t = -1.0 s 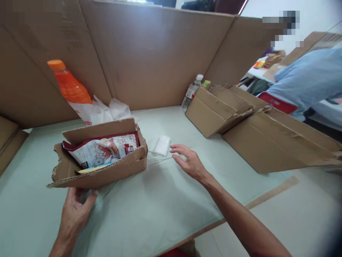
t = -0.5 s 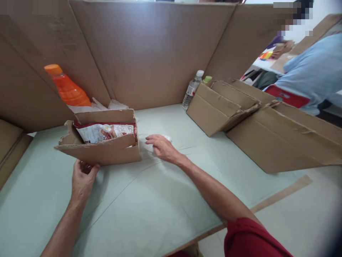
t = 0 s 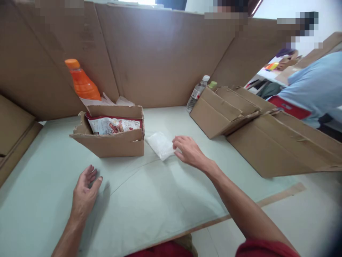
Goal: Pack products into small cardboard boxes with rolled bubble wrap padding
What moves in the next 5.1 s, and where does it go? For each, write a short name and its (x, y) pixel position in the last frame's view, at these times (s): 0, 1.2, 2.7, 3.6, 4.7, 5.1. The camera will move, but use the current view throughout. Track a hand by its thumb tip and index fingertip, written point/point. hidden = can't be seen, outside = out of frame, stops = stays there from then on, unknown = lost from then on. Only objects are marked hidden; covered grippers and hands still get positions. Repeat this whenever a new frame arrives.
bubble wrap sheet: (161, 146) (166, 167) (160, 176) (156, 184) (145, 206) (151, 189)
left hand: (102, 175)/(92, 165) (100, 177)/(92, 167) (149, 192)/(150, 177) (148, 197)/(148, 184) (142, 206)/(133, 183) (109, 159)/(109, 143)
right hand: (175, 153)/(172, 152) (179, 170)/(166, 159) (177, 204)/(170, 199) (167, 206)/(160, 200) (155, 209)/(150, 193) (157, 189)/(156, 189)

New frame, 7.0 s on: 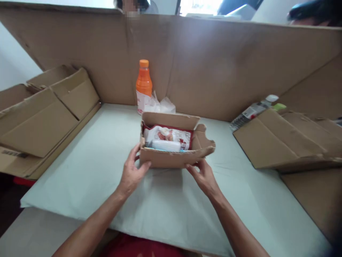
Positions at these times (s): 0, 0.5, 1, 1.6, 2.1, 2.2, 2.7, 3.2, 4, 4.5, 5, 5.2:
small cardboard box with snack packets: (171, 145) (111, 129) (98, 103) (95, 101) stops
small cardboard box with white carton: (270, 141) (270, 141) (270, 141) (270, 141) (270, 141) (270, 141) (270, 141) (274, 140) (173, 168) (163, 152) (159, 146) (158, 149)
left hand: (147, 160)/(139, 145) (109, 157)/(96, 145) (105, 125)/(97, 117) (103, 125)/(97, 118) (108, 131)/(102, 123) (116, 139)/(113, 130) (135, 158)/(132, 151) (150, 172)/(150, 163) (143, 184)/(136, 162) (143, 163)/(138, 155) (135, 157)/(131, 150) (134, 158)/(131, 151)
right hand: (184, 163)/(187, 159) (136, 132)/(137, 122) (110, 126)/(114, 113) (106, 126)/(111, 115) (108, 158)/(111, 146) (109, 171)/(111, 160) (195, 156)/(192, 148) (274, 134)/(287, 146) (250, 177)/(234, 169) (192, 162)/(186, 155) (170, 121)/(168, 117) (157, 113)/(153, 107)

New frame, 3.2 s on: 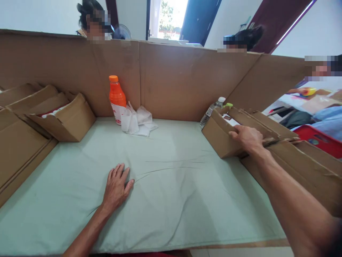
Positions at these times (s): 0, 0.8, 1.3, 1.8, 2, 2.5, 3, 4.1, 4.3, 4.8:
small cardboard box with white carton: (226, 132) (152, 171) (141, 156) (137, 152) (137, 155) (133, 153) (129, 155) (123, 148) stops
bubble wrap sheet: hidden hidden hidden hidden hidden (136, 120) (135, 122) (170, 170) (170, 182) (170, 196)
bubble wrap sheet: hidden hidden hidden hidden (140, 122) (159, 122) (164, 126) stops
left hand: (131, 179)/(130, 170) (122, 192)/(114, 171) (121, 171)/(117, 164) (113, 166)/(110, 160) (113, 167)/(111, 162) (111, 166)/(108, 160) (111, 169)/(106, 163) (140, 201)/(143, 189) (158, 199)/(151, 176) (150, 192)/(148, 180)
right hand: (224, 127)/(233, 136) (204, 164)/(195, 160) (166, 161)/(162, 156) (145, 127)/(143, 124) (133, 121)/(129, 116) (164, 127)/(162, 122) (138, 118)/(138, 117) (179, 163)/(175, 160) (174, 177)/(168, 172) (180, 184)/(173, 178)

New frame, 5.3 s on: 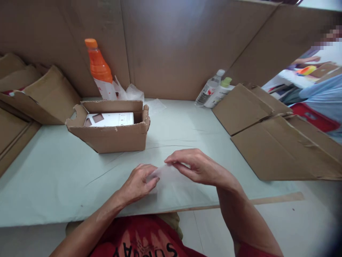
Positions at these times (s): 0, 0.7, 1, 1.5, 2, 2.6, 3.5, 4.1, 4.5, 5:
bubble wrap sheet: (165, 178) (153, 167) (154, 169) (160, 191) (161, 201) (163, 195) (166, 149) (169, 141) stops
bubble wrap sheet: (156, 106) (156, 106) (156, 106) (168, 131) (167, 134) (167, 134) (167, 134) (172, 129) stops
left hand: (158, 177)/(159, 177) (144, 174)/(139, 161) (145, 178)/(147, 172) (149, 199)/(151, 195) (152, 217)/(154, 210) (153, 210)/(157, 204) (158, 147)/(161, 151) (159, 135)/(160, 134) (158, 135)/(160, 135) (160, 155)/(167, 138)
right hand: (174, 163)/(163, 164) (146, 120)/(144, 118) (155, 117)/(152, 118) (179, 144)/(175, 144) (174, 171)/(175, 171) (176, 160)/(175, 161) (169, 146)/(165, 146) (182, 138)/(176, 135) (173, 155)/(169, 147) (175, 149)/(169, 147)

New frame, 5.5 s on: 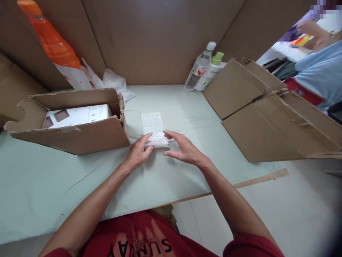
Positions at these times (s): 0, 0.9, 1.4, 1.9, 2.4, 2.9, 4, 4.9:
bubble wrap sheet: (156, 138) (155, 139) (151, 160) (152, 165) (152, 161) (144, 168) (135, 179) (109, 107)
bubble wrap sheet: (153, 125) (154, 127) (151, 150) (152, 155) (151, 154) (143, 168) (134, 179) (109, 107)
left hand: (151, 147)/(152, 134) (150, 142)/(150, 131) (144, 170)/(148, 158) (142, 165)/(145, 160) (142, 162)/(143, 155) (143, 177)/(143, 166) (129, 187)/(134, 175) (111, 157)/(116, 152)
right hand: (163, 151)/(160, 133) (163, 150)/(157, 144) (163, 167)/(155, 160) (159, 165)/(158, 160) (157, 172)/(154, 164) (152, 174)/(148, 168) (138, 175)/(138, 172) (111, 101)/(113, 96)

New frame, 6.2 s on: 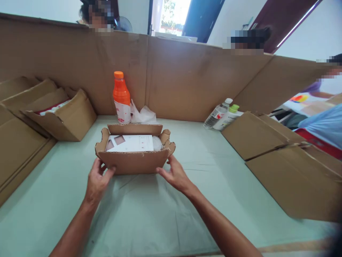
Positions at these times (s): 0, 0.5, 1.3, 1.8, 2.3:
small cardboard box with white carton: (135, 151) (139, 158) (20, 158) (25, 156) hidden
left hand: (114, 164)/(106, 153) (119, 188)/(111, 174) (37, 186)/outside (39, 191)/(6, 192) (119, 197)/(119, 182)
right hand: (159, 167)/(162, 154) (161, 164)/(162, 159) (74, 153)/(79, 139) (74, 163)/(78, 152) (129, 207)/(127, 193)

